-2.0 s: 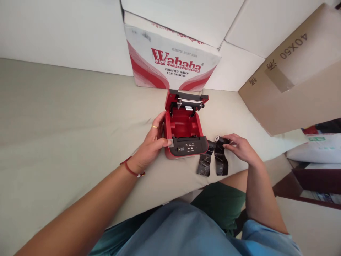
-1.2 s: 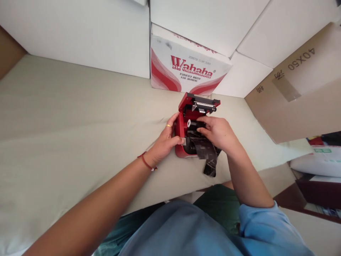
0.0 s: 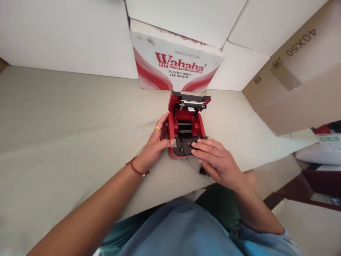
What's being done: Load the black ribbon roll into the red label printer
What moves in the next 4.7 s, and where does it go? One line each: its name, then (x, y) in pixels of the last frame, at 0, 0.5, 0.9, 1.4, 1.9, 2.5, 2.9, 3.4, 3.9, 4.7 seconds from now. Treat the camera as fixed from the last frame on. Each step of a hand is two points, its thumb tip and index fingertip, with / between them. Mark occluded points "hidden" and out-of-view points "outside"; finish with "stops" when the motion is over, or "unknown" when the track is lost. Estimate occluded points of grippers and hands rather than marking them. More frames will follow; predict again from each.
black ribbon roll with narrow white core: (184, 129) (187, 128) (186, 127) (186, 132) hidden hidden hidden (186, 128) (185, 129) (228, 128)
left hand: (175, 142)/(171, 112) (180, 152)/(194, 141) (185, 156)/(202, 149) (186, 158)/(203, 151) (174, 149)/(183, 130) (173, 141)/(179, 129) (174, 142)/(161, 111) (176, 142)/(168, 114) (175, 143)/(170, 117) (174, 141)/(170, 116)
right hand: (199, 160)/(186, 154) (198, 160)/(187, 152) (223, 116)/(210, 110) (221, 108)/(197, 112) (208, 135)/(195, 135) (204, 152)/(192, 147) (204, 159)/(195, 151) (213, 135)/(200, 139) (191, 126)/(188, 127) (230, 130)/(230, 127)

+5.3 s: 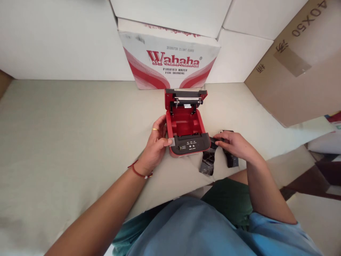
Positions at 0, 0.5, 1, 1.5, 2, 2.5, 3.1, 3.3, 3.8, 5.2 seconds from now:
black ribbon roll with wide white core: (214, 143) (239, 149) (184, 123) (182, 128) (182, 124) (184, 125) (186, 134) hidden hidden (184, 128)
left hand: (173, 140)/(167, 116) (173, 140)/(168, 115) (173, 141)/(168, 115) (173, 141)/(168, 116) (171, 141)/(162, 116) (184, 153)/(195, 151) (181, 157)/(196, 154) (181, 156)/(195, 153) (165, 139)/(180, 132) (171, 142)/(165, 113)
right hand: (215, 142)/(211, 140) (242, 155)/(229, 145) (192, 125)/(187, 120) (184, 121)/(181, 123) (196, 160)/(185, 150) (232, 105)/(216, 99) (213, 119)/(194, 121) (206, 129)/(193, 131) (206, 128)/(193, 131) (192, 119)/(186, 122)

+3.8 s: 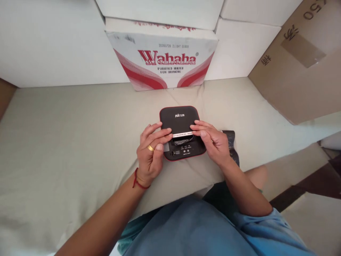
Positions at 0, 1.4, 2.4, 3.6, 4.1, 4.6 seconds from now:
black ribbon roll with narrow white core: (229, 136) (229, 136) (229, 136) (241, 148) (184, 123) (183, 123)
black ribbon roll with wide white core: hidden (180, 131) (222, 126) (189, 172) stops
left hand: (159, 145)/(174, 136) (166, 147)/(160, 116) (166, 145)/(162, 116) stops
right hand: (202, 132)/(189, 135) (189, 122)/(183, 124) (230, 128)/(227, 117) (242, 154)/(237, 146) (189, 126)/(184, 120) (187, 123)/(183, 117)

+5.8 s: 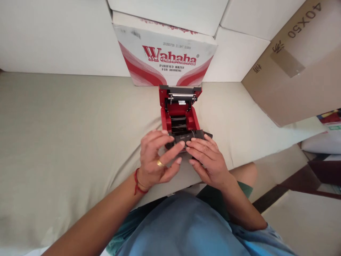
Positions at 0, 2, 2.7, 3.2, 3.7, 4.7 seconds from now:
red label printer: (181, 124) (175, 122) (173, 118) (173, 118) (173, 118) (178, 120)
black ribbon roll with narrow white core: (179, 123) hidden hidden (172, 110) (169, 117) (172, 112)
left hand: (176, 154)/(185, 144) (153, 127)/(157, 106) (159, 129)/(146, 102) (162, 131)/(148, 103) (160, 130)/(153, 106) (163, 131)/(158, 107)
right hand: (191, 160)/(182, 151) (194, 109)/(181, 104) (194, 148)/(182, 134) (186, 122)/(174, 121) (172, 112)/(170, 117) (178, 113)/(170, 108)

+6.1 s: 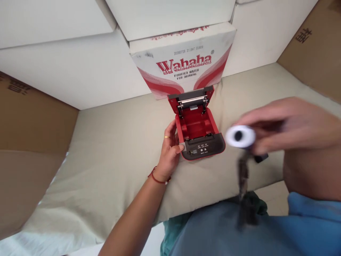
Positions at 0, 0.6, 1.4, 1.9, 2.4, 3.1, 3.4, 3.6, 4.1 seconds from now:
red label printer: (197, 129) (197, 131) (195, 127) (196, 129) (200, 127) (206, 124) (206, 125) (208, 125) (201, 127)
black ribbon roll with wide white core: (244, 137) (194, 124) (194, 127) (194, 127) hidden hidden hidden hidden (199, 126)
left hand: (183, 145)/(177, 120) (192, 157)/(196, 142) (196, 159)/(203, 153) (194, 159)/(204, 155) (191, 158)/(203, 155) (172, 145)/(185, 138) (179, 143)/(185, 138) (183, 141)/(176, 121) (185, 145)/(165, 112)
right hand: (224, 145)/(216, 134) (197, 123)/(191, 121) (217, 157)/(205, 154) (219, 80)/(204, 77) (218, 133)/(207, 130) (215, 155)/(204, 133) (217, 160)/(208, 148) (218, 154)/(208, 147) (216, 158)/(207, 151)

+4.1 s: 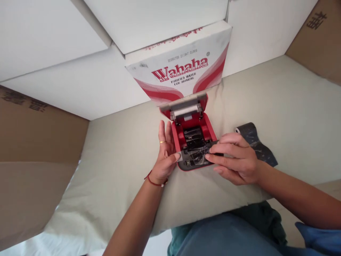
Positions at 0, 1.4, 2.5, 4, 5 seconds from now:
red label printer: (193, 139) (188, 142) (188, 144) (189, 136) (192, 138)
black ribbon roll with narrow white core: (245, 132) (245, 132) (223, 142) (189, 134) hidden
black ribbon roll with wide white core: (193, 136) (238, 132) hidden (225, 147) (225, 147)
left hand: (181, 155)/(162, 121) (179, 152)/(175, 123) (157, 143)/(159, 131) (194, 166)/(203, 161) (166, 162)/(182, 144)
right hand: (213, 170)/(202, 163) (233, 139)/(235, 133) (226, 165)/(217, 148) (223, 91)/(208, 81) (210, 149)/(197, 141)

